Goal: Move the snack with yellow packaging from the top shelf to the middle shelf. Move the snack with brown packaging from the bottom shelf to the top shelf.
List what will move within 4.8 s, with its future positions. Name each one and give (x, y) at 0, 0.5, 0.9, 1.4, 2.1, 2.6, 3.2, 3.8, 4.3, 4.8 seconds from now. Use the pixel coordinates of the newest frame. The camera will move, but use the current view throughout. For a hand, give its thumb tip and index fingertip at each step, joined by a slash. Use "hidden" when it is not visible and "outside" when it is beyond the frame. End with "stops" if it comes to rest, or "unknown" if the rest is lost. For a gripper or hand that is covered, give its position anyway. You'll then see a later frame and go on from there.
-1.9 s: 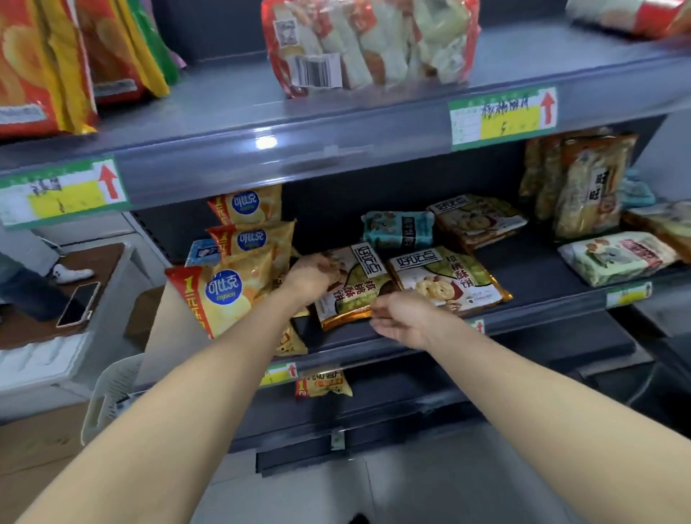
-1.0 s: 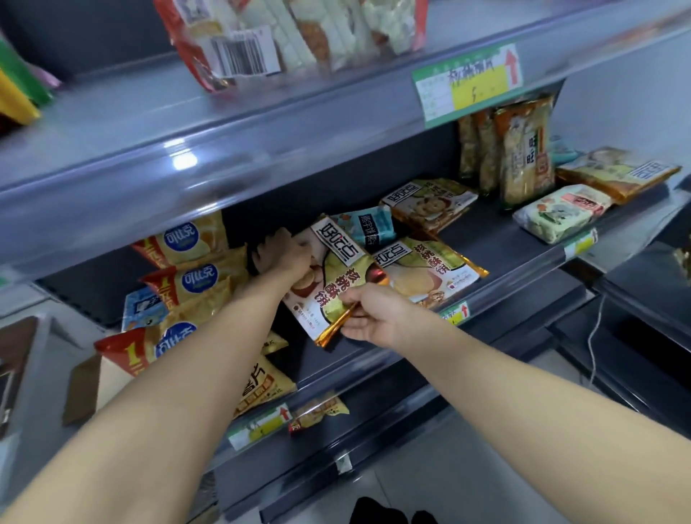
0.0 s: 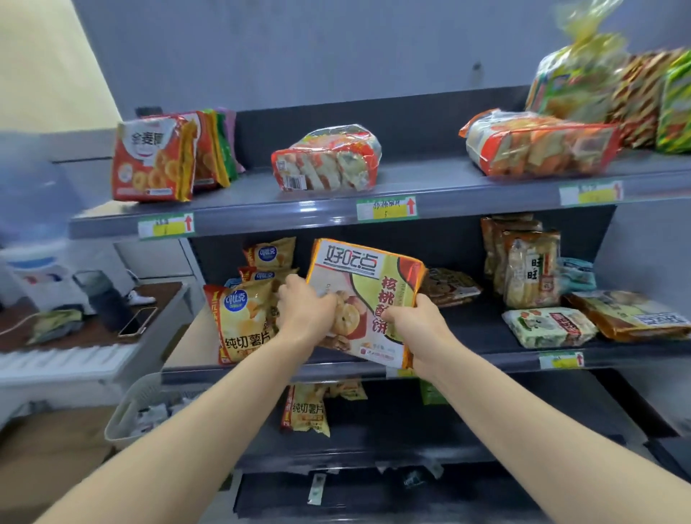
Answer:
walnut cookie pack with gold edges: (363, 304) (319, 165) (245, 86) (359, 74) (379, 114) (357, 129) (355, 131) (355, 138) stops
left hand: (331, 293)/(307, 284) (278, 156)/(253, 145) (208, 85)/(188, 66) (328, 92)/(322, 67) (356, 135)/(347, 110) (326, 143)/(331, 132) (323, 133)/(325, 130) (377, 139)/(384, 131) (399, 188)/(407, 184) (426, 294)/(436, 292)
right hand: (385, 312)/(387, 302) (344, 179)/(348, 159) (277, 103)/(274, 91) (380, 75)/(380, 64) (397, 116)/(395, 108) (374, 129)/(371, 120) (374, 131)/(376, 123) (380, 139)/(375, 131) (424, 186)/(414, 176) (471, 290)/(458, 282)

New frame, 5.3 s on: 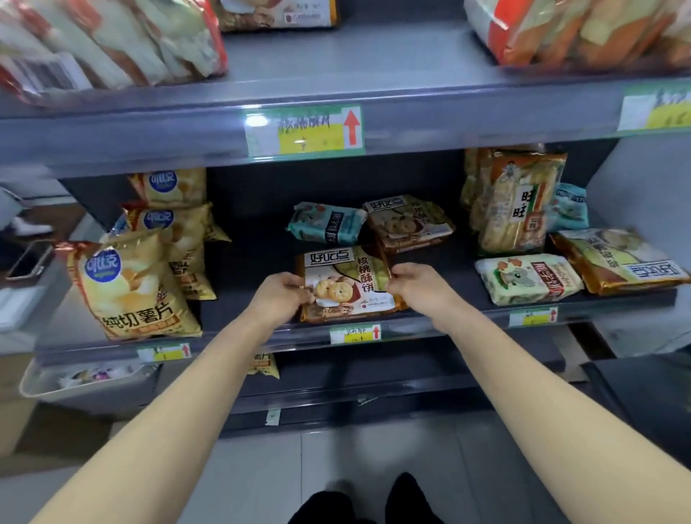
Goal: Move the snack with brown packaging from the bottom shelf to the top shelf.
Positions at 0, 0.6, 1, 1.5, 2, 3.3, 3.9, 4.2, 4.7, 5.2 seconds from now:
walnut cookie pack with gold edges: (348, 283) (343, 287) (347, 289) (378, 262) outside outside outside outside stops
left hand: (311, 294)/(308, 286) (305, 294)/(310, 283) (304, 315)/(310, 294) (329, 336)/(327, 304) outside outside outside outside (476, 269)/(473, 261) (410, 247)/(406, 238)
right hand: (385, 284)/(389, 271) (360, 278)/(373, 273) (380, 297)/(388, 281) (488, 317)/(501, 251) outside outside outside (462, 11)/outside (530, 276)/(505, 258) (455, 256)/(453, 242)

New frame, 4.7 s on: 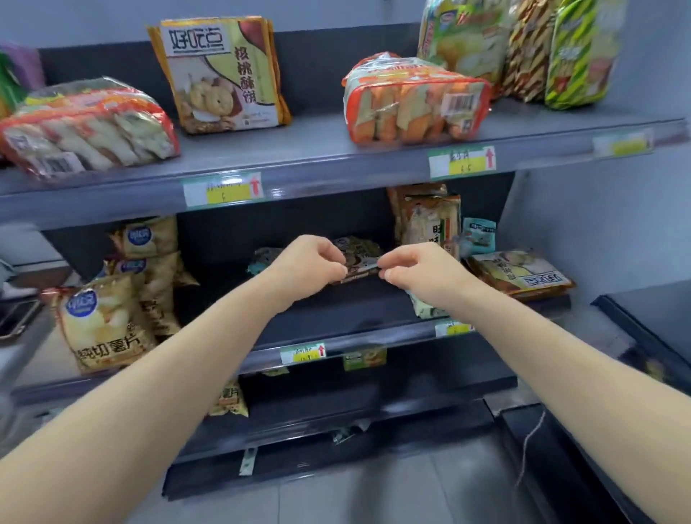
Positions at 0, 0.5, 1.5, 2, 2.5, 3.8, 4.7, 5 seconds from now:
walnut cookie pack with gold edges: (357, 257) (357, 257) (347, 276) (351, 295) (346, 283) (215, 79) (228, 76) (228, 76)
left hand: (347, 269)/(349, 265) (336, 270)/(336, 264) (325, 285)/(326, 287) (312, 317)/(313, 302) (291, 303)/(279, 299) (150, 82)/(155, 81) (281, 138)/(286, 119) (436, 237)/(441, 229)
right hand: (385, 271)/(373, 262) (370, 274)/(372, 265) (377, 279)/(386, 277) (370, 302)/(376, 300) (386, 286)/(392, 272) (257, 87)/(253, 68) (282, 146)/(268, 120) (475, 236)/(470, 219)

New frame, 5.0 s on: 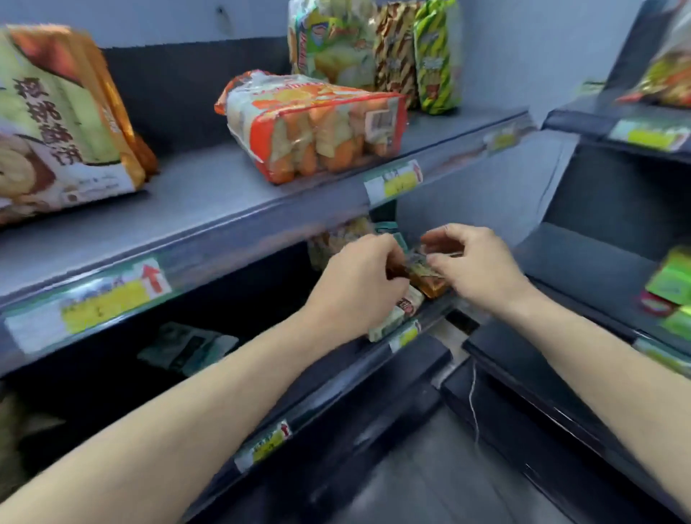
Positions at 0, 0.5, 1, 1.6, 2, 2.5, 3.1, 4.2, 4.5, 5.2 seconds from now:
walnut cookie pack with gold edges: (426, 274) (426, 274) (437, 260) (446, 253) (452, 264) (444, 316) (363, 297) (54, 145) (56, 154) (78, 135)
left hand: (403, 274)/(401, 262) (443, 264)/(436, 260) (438, 261)/(425, 260) (443, 263)/(427, 252) (450, 240)/(428, 205) (431, 275)/(438, 278) (371, 265)/(370, 271) outside outside outside
right hand: (429, 257)/(416, 240) (489, 254)/(487, 246) (471, 252)/(467, 249) (470, 240)/(465, 226) (479, 242)/(478, 211) (454, 282)/(437, 251) (446, 257)/(420, 225) (93, 99)/(71, 84) (77, 116)/(51, 95) outside

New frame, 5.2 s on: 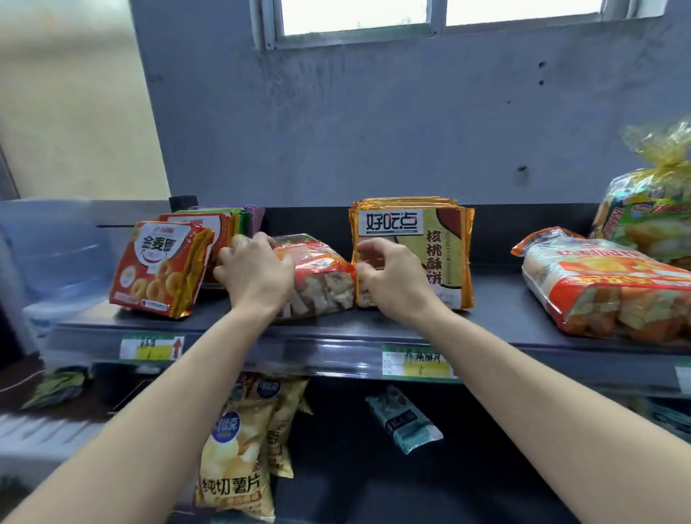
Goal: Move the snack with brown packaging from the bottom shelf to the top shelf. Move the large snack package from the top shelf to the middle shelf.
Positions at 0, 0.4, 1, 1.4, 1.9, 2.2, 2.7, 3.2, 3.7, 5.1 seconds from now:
red and gold bag of pies: (308, 277) (296, 276) (284, 251) (277, 216) (428, 271) (623, 357) outside (648, 495) (527, 462) (470, 396)
left hand: (286, 249)/(267, 240) (271, 260)/(260, 277) (240, 239)/(238, 234) (223, 258)/(212, 214) (420, 392)/(378, 348) outside/(601, 454) outside outside outside/(478, 477) (458, 420)/(430, 386)
right hand: (358, 259)/(357, 240) (315, 270)/(318, 274) (305, 265)/(306, 265) (305, 281)/(309, 273) (570, 388)/(553, 350) outside outside outside outside (483, 431)/(485, 421)

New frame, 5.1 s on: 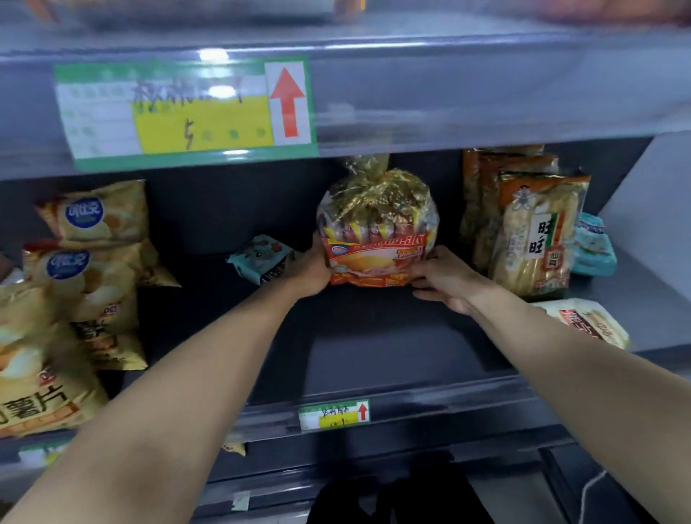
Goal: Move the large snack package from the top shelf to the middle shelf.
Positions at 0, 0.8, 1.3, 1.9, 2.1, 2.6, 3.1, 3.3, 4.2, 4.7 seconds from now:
red and gold bag of pies: (377, 229) (310, 216) (306, 224) (325, 235) stops
white and orange bag of pies: outside outside outside outside outside outside outside outside outside (412, 375)
left hand: (360, 259)/(328, 225) (282, 245)/(272, 240) (267, 247)/(258, 248) (299, 281)/(296, 272) (394, 300)/(388, 286) unknown
right hand: (390, 267)/(395, 255) (334, 258)/(337, 246) (332, 274)/(328, 258) (352, 303)/(344, 280) (422, 320)/(414, 287) outside outside outside unknown

